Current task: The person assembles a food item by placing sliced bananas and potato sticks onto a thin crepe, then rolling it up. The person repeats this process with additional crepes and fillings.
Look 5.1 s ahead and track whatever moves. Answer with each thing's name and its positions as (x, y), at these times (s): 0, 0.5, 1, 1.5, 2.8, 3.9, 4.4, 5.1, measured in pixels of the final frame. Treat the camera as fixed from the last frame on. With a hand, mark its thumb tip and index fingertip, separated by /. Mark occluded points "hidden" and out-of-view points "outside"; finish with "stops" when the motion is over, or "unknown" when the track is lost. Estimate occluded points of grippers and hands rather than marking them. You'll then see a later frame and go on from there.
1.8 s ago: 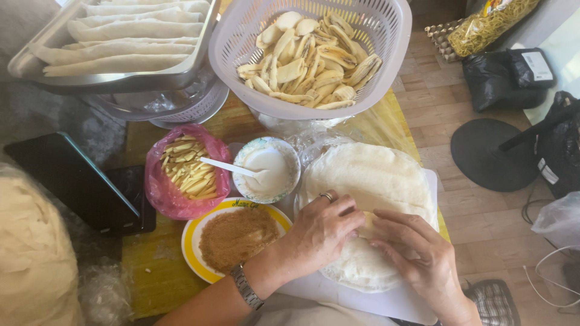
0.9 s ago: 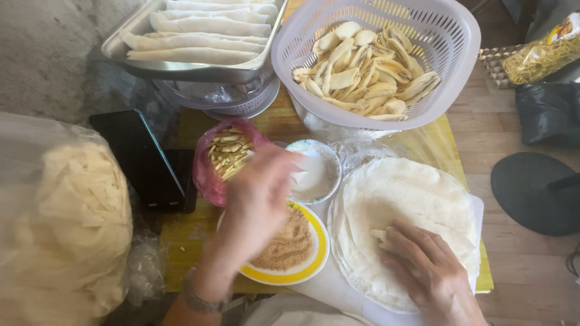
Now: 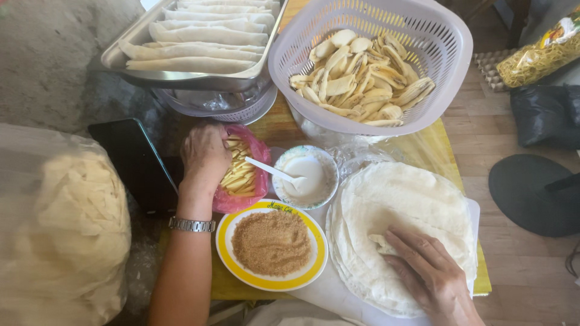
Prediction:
thin yellow potato stick: hidden hidden hidden (309, 201) (361, 229) (360, 234) (368, 237) (373, 242)
small bunch of banana slices: (382, 243) (382, 243) (382, 243) (382, 243) (383, 243) (387, 245) (392, 241) (394, 241)
left hand: (224, 146)/(226, 138) (235, 134)/(231, 132) (221, 132)/(216, 131) (304, 194)/(306, 190) (346, 232)/(354, 222) (344, 235)/(351, 227) (354, 242)/(358, 231) (362, 244)/(366, 237)
right hand: (389, 263)/(390, 233) (391, 264)/(390, 235) (389, 264)/(387, 231) (386, 263)/(379, 231) (385, 262)/(380, 233) (391, 262)/(388, 235) (393, 260)/(393, 232) (395, 258)/(396, 229)

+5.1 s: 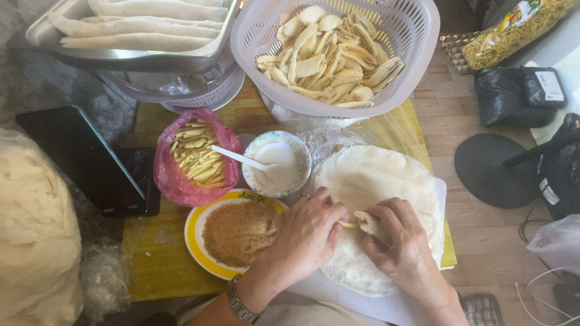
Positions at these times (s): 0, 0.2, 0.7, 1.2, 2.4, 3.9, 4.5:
left hand: (337, 227)/(340, 221) (340, 224)/(344, 219) (334, 222)/(338, 216) (333, 224)/(336, 217) (336, 226)/(338, 217) (305, 41)/(306, 36) (317, 19)/(312, 3)
right hand: (369, 239)/(369, 211) (367, 239)/(369, 212) (365, 245)/(364, 220) (363, 243)/(365, 221) (381, 253)/(370, 225) (388, 245)/(380, 230) (389, 243)/(379, 231)

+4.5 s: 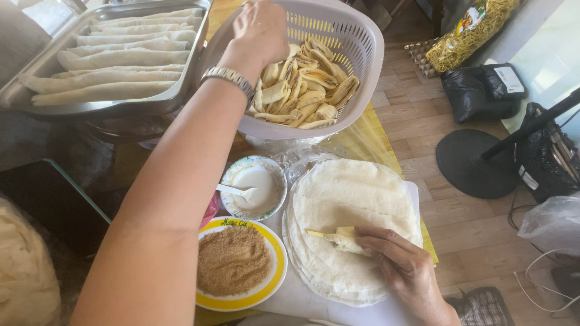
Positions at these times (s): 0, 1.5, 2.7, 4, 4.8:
pale banana slice: hidden (235, 242) (335, 241) (341, 237) (342, 236)
left hand: (279, 49)/(273, 35) (230, 254)/(229, 227) (325, 247)/(336, 225) (334, 242)/(338, 233) (334, 241)/(338, 229)
right hand: (373, 251)/(361, 240) (371, 244)/(363, 234) (363, 254)/(358, 238) (362, 253)/(357, 239) (351, 258)/(354, 236)

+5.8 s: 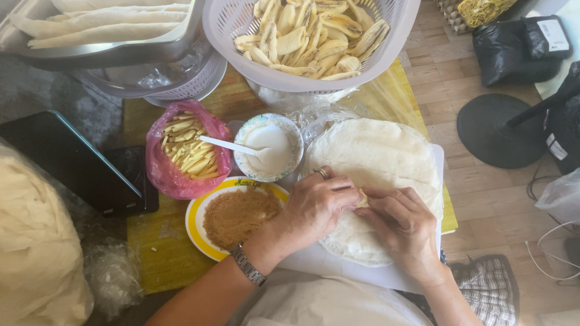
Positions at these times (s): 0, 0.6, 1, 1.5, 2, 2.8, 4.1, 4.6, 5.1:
small bunch of banana slices: hidden (372, 206) (372, 207) (373, 206) (373, 204) (399, 207) hidden hidden hidden
left hand: (343, 203)/(355, 202) (347, 204)/(356, 199) (353, 205)/(360, 200) (357, 210)/(360, 199) (353, 198)/(363, 192) (353, 196)/(368, 198) (360, 188)/(362, 189) (361, 190)/(359, 187) (351, 184)/(354, 185)
right hand: (361, 213)/(369, 203) (369, 241)/(370, 210) (375, 232)/(374, 214) (378, 214)/(380, 207) (389, 213)/(380, 205) (373, 262)/(370, 245) (386, 189)/(386, 184) (381, 186)/(377, 181) (380, 185)/(371, 183)

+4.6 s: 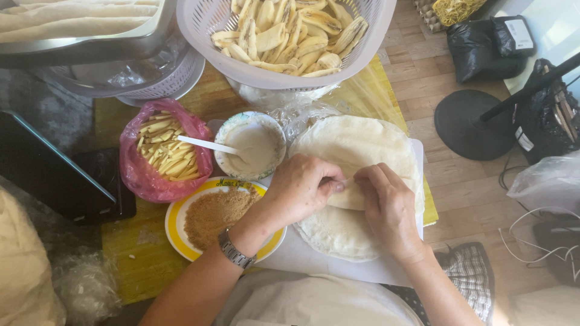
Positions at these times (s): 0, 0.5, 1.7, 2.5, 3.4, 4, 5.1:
left hand: (344, 186)/(342, 183) (334, 181)/(337, 182) (327, 203)/(341, 184) (332, 199)/(338, 188) (337, 191)/(340, 181) (341, 182)/(340, 175) (321, 169)/(339, 166)
right hand: (364, 182)/(360, 177) (362, 181)/(354, 179) (364, 191)/(361, 188) (386, 223)/(367, 188) (376, 201)/(370, 180) (386, 200)/(378, 178) (401, 188)/(375, 167)

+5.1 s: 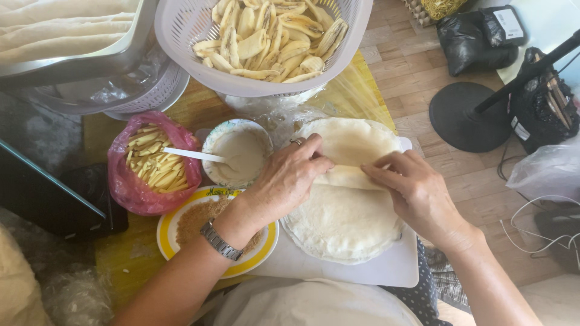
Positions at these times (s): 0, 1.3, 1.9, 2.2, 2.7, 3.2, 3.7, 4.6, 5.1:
thin round crepe: (347, 174) (346, 185) (347, 179) (348, 174) (339, 166) (336, 166) (352, 161) (359, 162) (354, 168)
left hand: (310, 171)/(328, 167) (312, 203)/(328, 175) (298, 187)/(323, 170) (304, 177)/(325, 156) (306, 172)/(321, 140) (258, 186)/(251, 165) (371, 164)/(356, 146) (386, 173)/(384, 168) (352, 174)/(321, 154)
right hand: (392, 186)/(364, 167) (380, 209)/(366, 181) (398, 199)/(371, 174) (395, 185)/(367, 160) (364, 195)/(341, 158) (365, 196)/(340, 159) (360, 201)/(350, 177) (361, 204)/(348, 177) (360, 204)/(345, 172)

